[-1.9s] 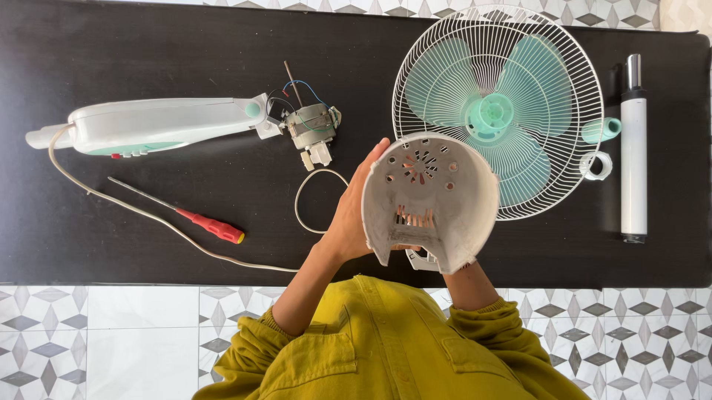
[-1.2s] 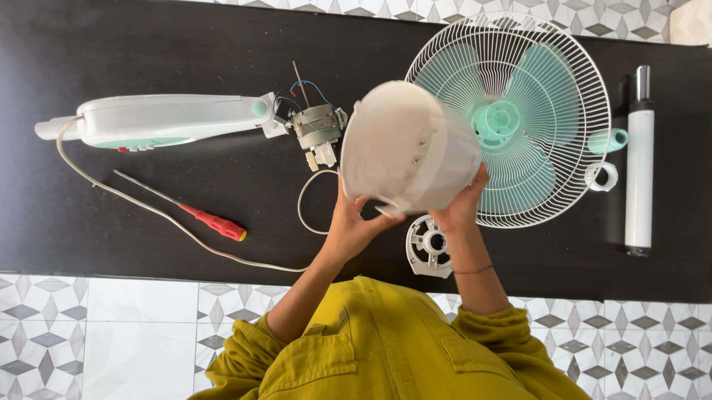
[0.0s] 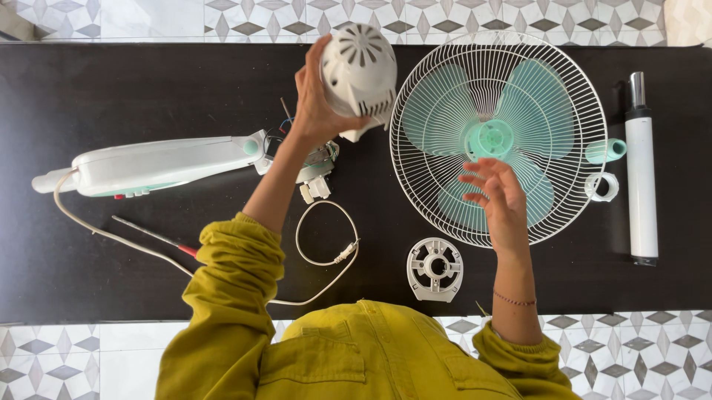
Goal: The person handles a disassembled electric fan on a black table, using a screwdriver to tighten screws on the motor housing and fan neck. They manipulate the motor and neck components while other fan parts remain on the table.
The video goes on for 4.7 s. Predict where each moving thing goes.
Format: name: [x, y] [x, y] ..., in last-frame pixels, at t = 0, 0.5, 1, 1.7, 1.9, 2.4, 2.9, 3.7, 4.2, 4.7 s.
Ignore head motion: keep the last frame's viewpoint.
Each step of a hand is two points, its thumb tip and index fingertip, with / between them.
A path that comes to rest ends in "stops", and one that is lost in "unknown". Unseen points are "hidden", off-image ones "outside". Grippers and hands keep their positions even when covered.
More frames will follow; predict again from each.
white vented motor cover: [358, 78] [355, 81] [363, 87] [510, 302] [530, 299] [538, 286] [522, 295] [531, 259] stops
left hand: [367, 125]/[327, 42] [355, 110]/[327, 34] [360, 117]/[345, 54] [506, 360]/[493, 270] [534, 353]/[518, 278] [558, 339]/[536, 282] [541, 345]/[499, 287] [505, 358]/[488, 324] [389, 355]/[378, 321] [217, 353]/[173, 334]
right hand: [491, 180]/[478, 164] [499, 259]/[495, 249] [514, 285]/[513, 273] [596, 375]/[562, 300] [617, 353]/[575, 288] [633, 323]/[585, 272] [615, 329]/[572, 285] [606, 315]/[608, 286] [584, 341]/[560, 370] [344, 307]/[351, 290]

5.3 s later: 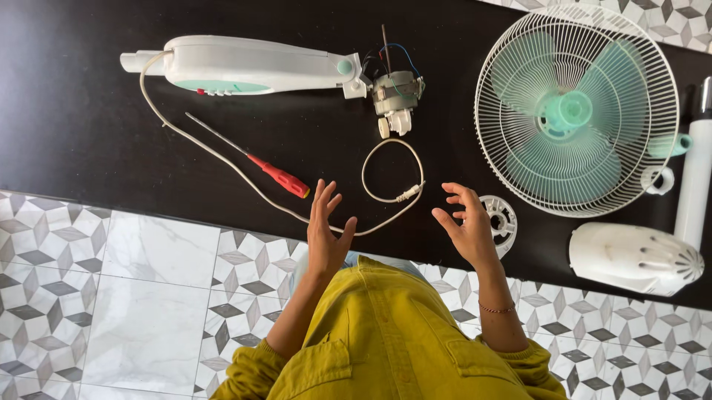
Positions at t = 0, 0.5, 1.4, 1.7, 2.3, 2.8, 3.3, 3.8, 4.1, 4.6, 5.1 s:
white fan neck with attached motor: [273, 68] [273, 68] [273, 68] [273, 68] [273, 68] outside outside [265, 4] [265, 4] [267, 5] [268, 9]
left hand: [353, 221]/[330, 187] [310, 156]/[302, 120] [272, 68]/outside [277, 72]/outside [329, 83]/[328, 22] [372, 40]/outside [373, 55]/[380, 20] [375, 96]/[372, 55] [374, 102]/[371, 66] [352, 92]/[365, 39] [348, 65]/outside
right hand: [433, 211]/[444, 188] [411, 174]/[421, 158] [383, 175]/[403, 162] [395, 171]/[413, 157] [385, 149]/[403, 134] [398, 153]/[414, 142] [392, 132]/[410, 119] [389, 107]/[390, 99] [382, 105]/[381, 98] [394, 103]/[399, 102] [429, 84]/[415, 79]

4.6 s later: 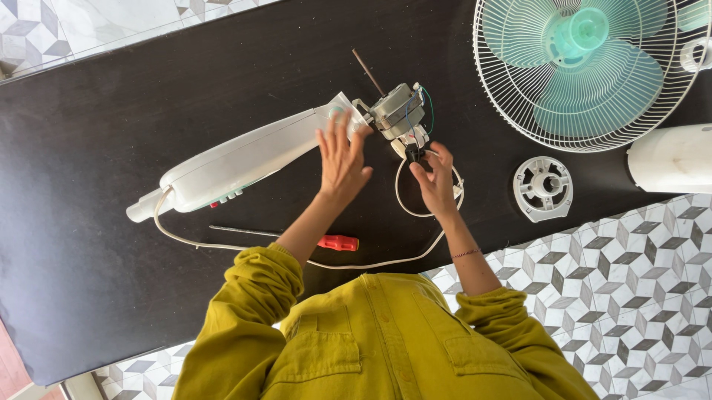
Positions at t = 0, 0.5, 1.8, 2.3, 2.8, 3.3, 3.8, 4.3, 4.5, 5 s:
white fan neck with attached motor: [275, 146] [273, 145] [261, 144] [260, 146] [261, 149] [274, 149] stops
left hand: [371, 170]/[366, 129] [352, 147]/[329, 97] [332, 139]/[325, 97] [330, 142]/[325, 99] [332, 145]/[325, 93] [400, 122]/[387, 81] [405, 125]/[382, 80] [408, 126]/[383, 91] [409, 129]/[384, 96] [405, 133]/[377, 102]
right hand: [413, 162]/[412, 155] [437, 134]/[418, 130] [454, 105]/[427, 122] [455, 90]/[424, 108] [441, 83]/[412, 99] [424, 87]/[406, 94] [407, 104]/[416, 92] [398, 114]/[405, 97] [388, 123]/[402, 102] [386, 129]/[400, 110]

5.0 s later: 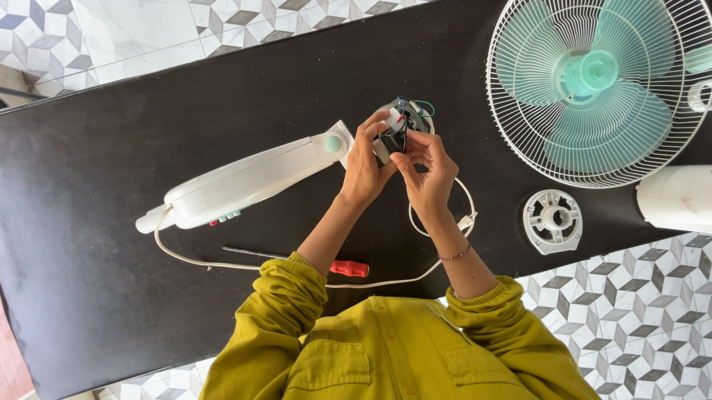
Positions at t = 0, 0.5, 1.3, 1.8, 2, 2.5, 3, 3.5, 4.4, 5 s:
white fan neck with attached motor: [283, 166] [277, 167] [277, 161] [278, 157] [278, 155] [277, 153] stops
left hand: [410, 155]/[384, 125] [394, 142]/[374, 112] unknown
right hand: [391, 151]/[405, 133] [449, 164]/[442, 158] [424, 213]/[423, 210] [449, 210]/[448, 207] [451, 209]/[450, 207] [424, 151]/[432, 124] [386, 87]/[381, 78] [389, 82]/[380, 72] [391, 88]/[386, 82] [386, 91]/[380, 85]

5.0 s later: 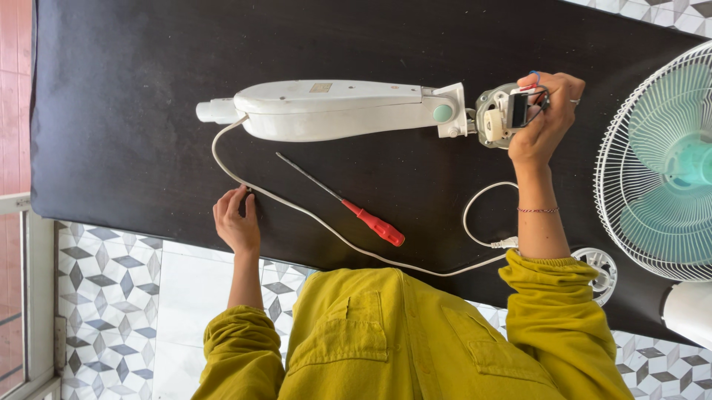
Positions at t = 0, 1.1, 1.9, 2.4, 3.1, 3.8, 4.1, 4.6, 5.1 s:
small metal screw: [247, 190] [488, 78] [492, 75] [521, 53] [536, 100] [542, 92] [528, 81] [531, 74] [531, 72]
left hand: [249, 195]/[244, 190] [473, 84]/[480, 88] [475, 89]/[482, 91] [476, 88]/[486, 93] [499, 117]/[491, 87] [508, 129]/[483, 97] [510, 120]/[492, 86] [517, 116]/[503, 80] [510, 114]/[495, 78]
right hand: [537, 102]/[524, 88] [522, 106]/[523, 93] [518, 79]/[517, 67] [505, 79]/[511, 68] [520, 109]/[527, 106] [532, 111]/[538, 98] [525, 101]/[531, 89] [529, 93]/[532, 83] [532, 99]/[520, 86]

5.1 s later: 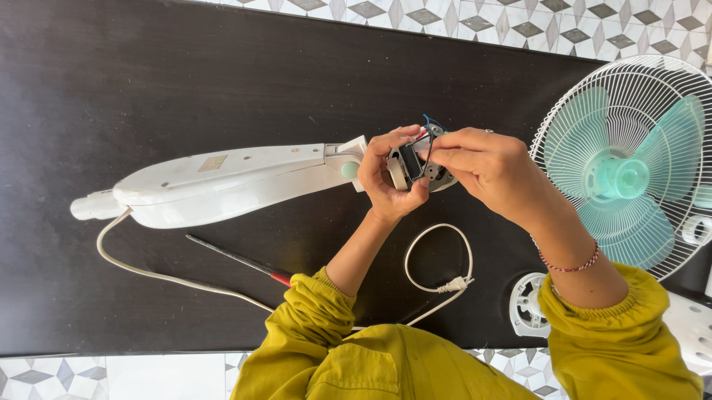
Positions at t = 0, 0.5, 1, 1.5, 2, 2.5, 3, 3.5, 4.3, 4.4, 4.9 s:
white fan neck with attached motor: [276, 174] [281, 172] [282, 173] [281, 186] [279, 192] [267, 185] [271, 186] stops
red-handled screwdriver: [279, 278] [279, 278] [279, 278] [329, 299] [412, 303] outside outside outside [607, 251] [614, 257] [628, 270]
left hand: [427, 176]/[406, 140] [423, 172]/[402, 136] [419, 168]/[400, 133] [414, 173]/[393, 139] [412, 180]/[392, 145] [429, 207]/[413, 177] [424, 211]/[412, 178] [424, 208]/[410, 173] [421, 206]/[407, 168] stops
right hand: [444, 164]/[428, 153] [435, 161]/[429, 149] [463, 213]/[454, 214] [330, 315]/[336, 287] [450, 305]/[452, 282] outside/[678, 325] [689, 389]/[668, 292] [668, 372]/[673, 260] [552, 354]/[599, 279] [561, 338]/[598, 273] [593, 343]/[612, 276]

